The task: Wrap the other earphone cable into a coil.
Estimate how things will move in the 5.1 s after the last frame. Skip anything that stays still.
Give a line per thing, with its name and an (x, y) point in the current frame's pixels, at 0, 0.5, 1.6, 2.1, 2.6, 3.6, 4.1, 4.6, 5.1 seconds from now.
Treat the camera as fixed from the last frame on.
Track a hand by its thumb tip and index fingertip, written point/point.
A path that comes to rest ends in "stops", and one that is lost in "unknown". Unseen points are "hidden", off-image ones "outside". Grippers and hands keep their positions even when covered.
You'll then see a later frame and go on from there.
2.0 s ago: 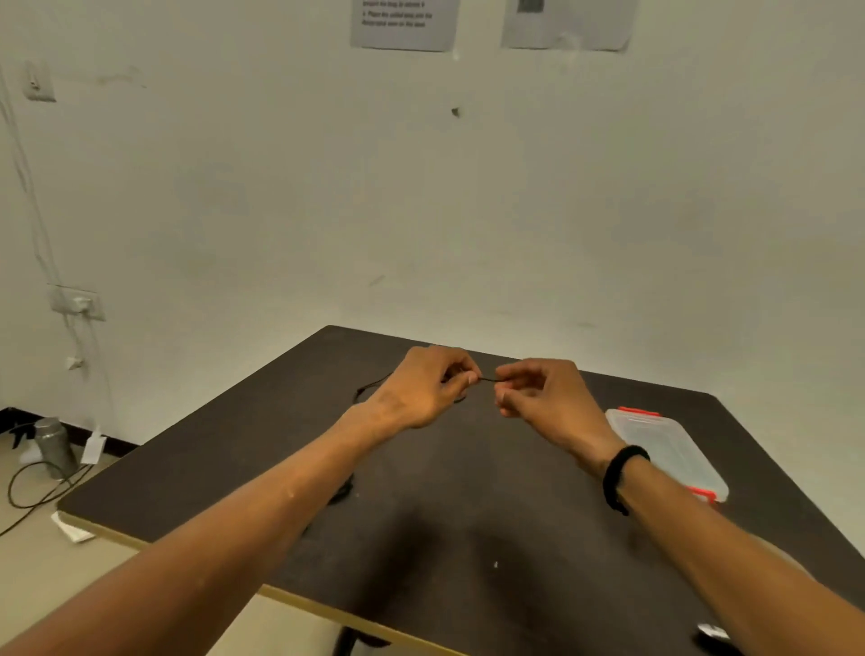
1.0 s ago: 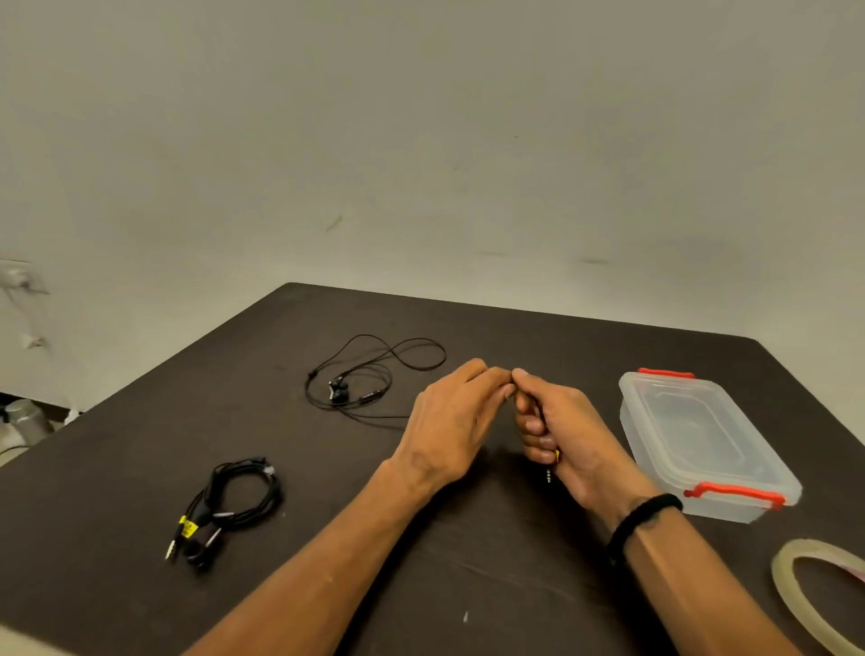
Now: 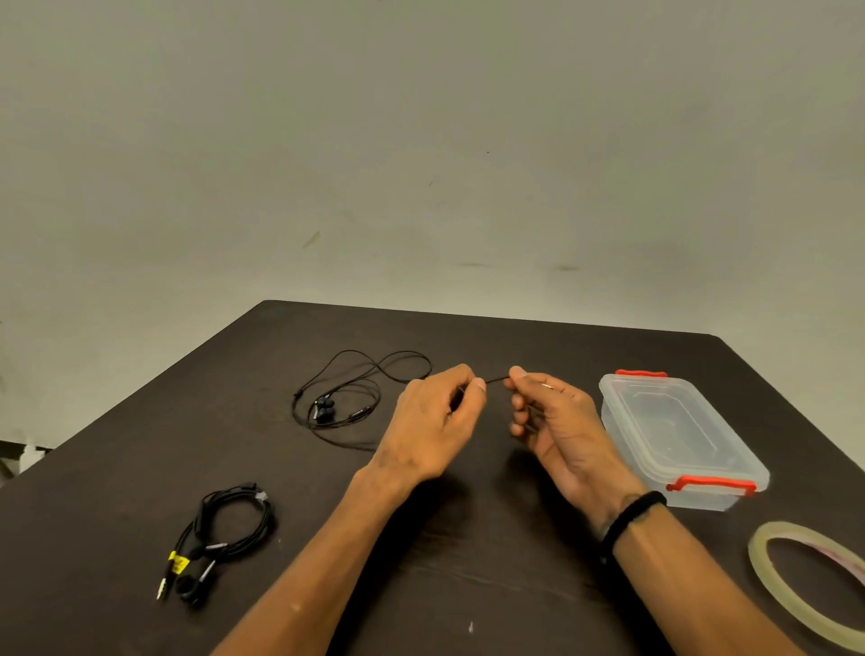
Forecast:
black wired earphones with yellow tag: (372, 392) (373, 393) (405, 386) (464, 378) (484, 369) (490, 369) (485, 387) (487, 401) (492, 381)
left hand: (479, 378)/(461, 410) (480, 381)/(468, 398) (471, 383)/(461, 402) (443, 378)/(431, 394) (436, 373)/(425, 385) (420, 337)/(416, 344) (466, 370)/(453, 384) (477, 379)/(473, 384) (445, 375)/(442, 379)
right hand: (511, 372)/(500, 382) (490, 391)/(479, 375) (481, 399)/(470, 367) (545, 384)/(549, 350) (553, 351)/(544, 342) (504, 392)/(495, 356) (522, 372)/(510, 365) (488, 390)/(482, 358) (560, 381)/(553, 368)

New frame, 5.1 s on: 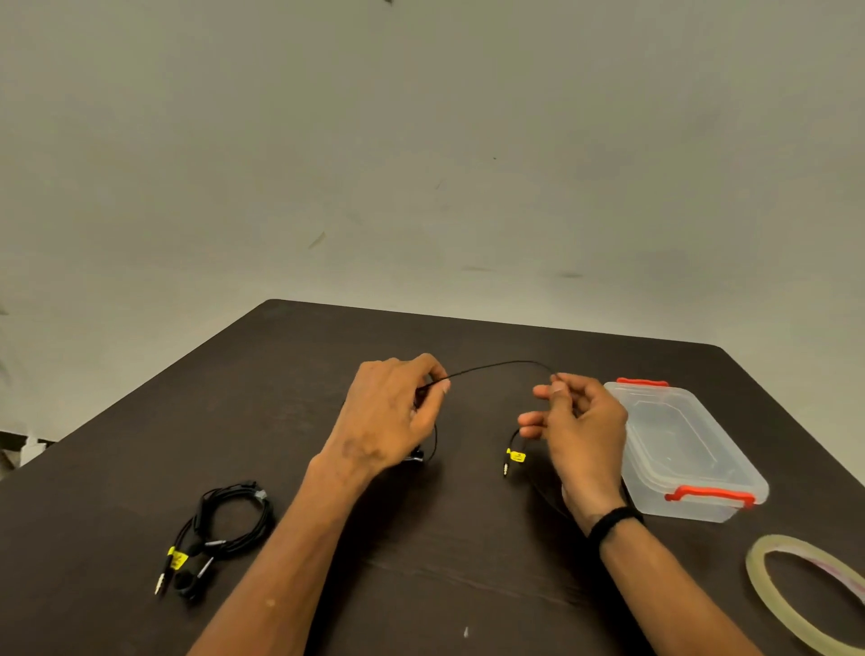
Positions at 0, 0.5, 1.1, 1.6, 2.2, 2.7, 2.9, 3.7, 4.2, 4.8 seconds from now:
black wired earphones with yellow tag: (493, 385) (492, 406) (500, 396) (511, 417) (494, 411) (481, 408) (490, 399) (489, 417) (485, 403) (466, 427)
left hand: (447, 378)/(443, 382) (468, 379)/(470, 379) (444, 384)/(447, 374) (457, 389)/(467, 387) (407, 386)/(426, 377) (455, 389)/(445, 355) (436, 370)/(438, 374) (446, 377)/(423, 403) (395, 352)/(372, 390) (440, 374)/(437, 378)
right hand: (561, 388)/(554, 375) (507, 388)/(498, 374) (546, 369)/(541, 373) (455, 421)/(463, 375) (527, 379)/(528, 366) (486, 400)/(480, 390) (510, 389)/(506, 377) (499, 388)/(492, 364) (528, 377)/(519, 373) (490, 394)/(488, 384)

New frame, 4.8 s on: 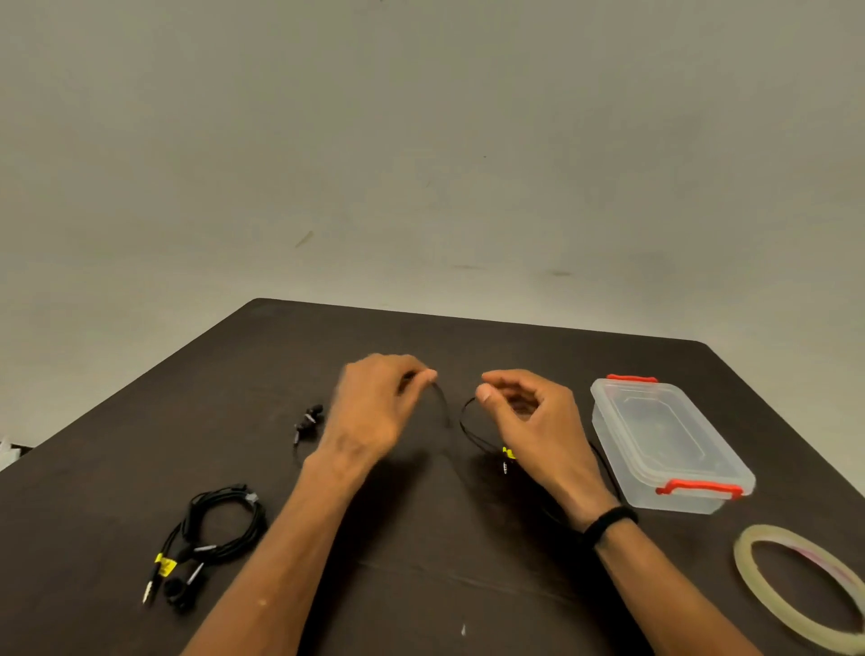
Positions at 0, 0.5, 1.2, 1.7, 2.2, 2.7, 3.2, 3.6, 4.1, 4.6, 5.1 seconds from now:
black wired earphones with yellow tag: (459, 426) (436, 446) (429, 444) (421, 441) (389, 431) (384, 425) (389, 428) (486, 445) (642, 342) (643, 453) (611, 448)
left hand: (434, 373)/(431, 377) (380, 377)/(383, 370) (472, 378)/(482, 382) (480, 386)/(490, 380) (512, 409)/(510, 425) (477, 368)/(454, 406) (504, 351)/(483, 383) (586, 264)/(575, 349) (684, 315)/(652, 419) (689, 486)/(620, 547) (640, 366)/(573, 430)
right hand: (484, 392)/(482, 382) (484, 433)/(524, 446) (484, 384)/(473, 393) (474, 409)/(462, 432) (545, 342)/(520, 339) (491, 385)/(472, 400) (504, 355)/(515, 408) (630, 284)/(601, 281) (717, 221)/(659, 237) (705, 391)/(673, 383) (622, 414)/(568, 488)

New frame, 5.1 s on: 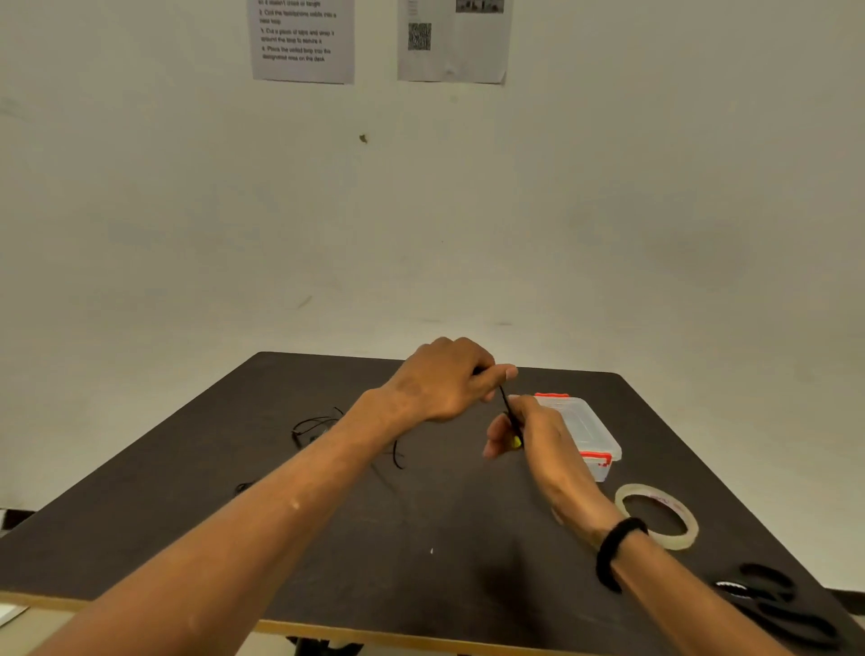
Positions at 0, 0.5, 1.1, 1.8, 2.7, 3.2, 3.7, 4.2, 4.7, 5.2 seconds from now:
black wired earphones with yellow tag: (507, 413) (513, 407) (546, 408) (504, 439) (536, 371) (509, 432) (532, 384) (567, 234) (530, 308) (516, 335)
left hand: (515, 364)/(483, 400) (478, 398)/(483, 424) (544, 406)/(512, 457) (510, 375)/(473, 415) (500, 378)/(472, 418) (513, 346)/(468, 377) (535, 319)/(525, 360) (559, 277)/(548, 339) (533, 219)/(453, 255) (505, 238)/(435, 272)
right hand: (515, 396)/(488, 442) (582, 335)/(509, 371) (621, 342)/(533, 360) (584, 342)/(474, 407) (599, 285)/(516, 320) (549, 352)/(472, 410) (630, 271)/(510, 339) (659, 112)/(539, 184) (554, 217)/(483, 315) (630, 167)/(465, 286)

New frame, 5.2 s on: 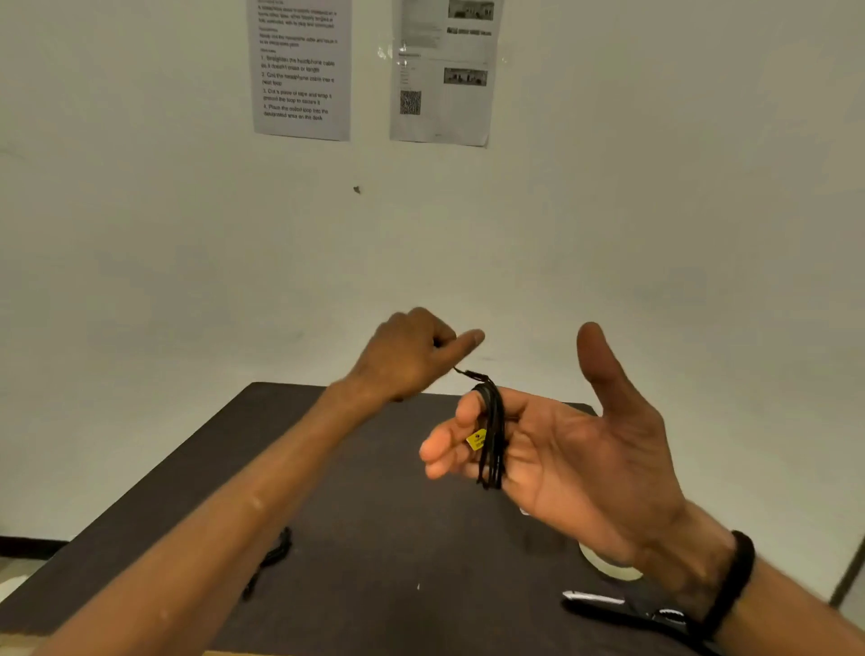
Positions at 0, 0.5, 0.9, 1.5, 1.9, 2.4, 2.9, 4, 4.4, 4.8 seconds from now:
black wired earphones with yellow tag: (489, 430) (519, 349) (529, 390) (499, 445) (473, 463) (448, 451) (440, 447) (411, 455) (402, 450) (409, 447)
left hand: (483, 330)/(425, 360) (496, 370)/(474, 420) (522, 442)/(497, 477) (502, 417)/(495, 421) (473, 419)/(470, 432) (445, 449)/(454, 455) (434, 437)/(440, 448) (408, 427)/(411, 446) (396, 417)/(402, 440) (423, 424)/(413, 440)
right hand: (570, 330)/(449, 407) (614, 281)/(496, 311) (596, 337)/(509, 357) (520, 387)/(466, 435) (470, 444)/(460, 474) (458, 445)/(462, 454) (439, 436)/(434, 449) (422, 445)/(417, 465) (414, 449)/(416, 444) (411, 453)/(421, 440)

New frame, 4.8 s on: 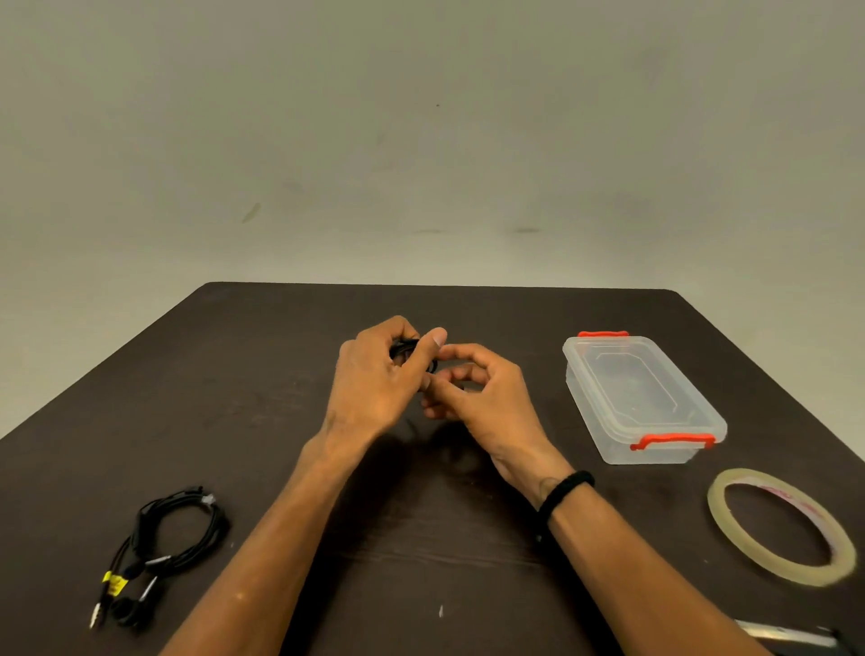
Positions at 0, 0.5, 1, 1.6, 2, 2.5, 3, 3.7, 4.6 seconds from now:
black wired earphones with yellow tag: (416, 365) (370, 361) (395, 354) (378, 350) (415, 354) (418, 369) (416, 374) (420, 373) (408, 374)
left hand: (438, 327)/(423, 355) (353, 302)/(359, 339) (362, 289)/(376, 324) (348, 293)/(368, 328) (397, 301)/(406, 341) (421, 315)/(413, 356) (419, 316)/(419, 356) (419, 318)/(423, 353) (408, 318)/(409, 358)
right hand: (421, 376)/(435, 352) (407, 410)/(415, 403) (426, 393)/(416, 385) (426, 377)/(418, 368) (453, 357)/(481, 344) (442, 376)/(434, 365) (428, 375)/(426, 371) (431, 368)/(418, 364) (424, 379)/(426, 364)

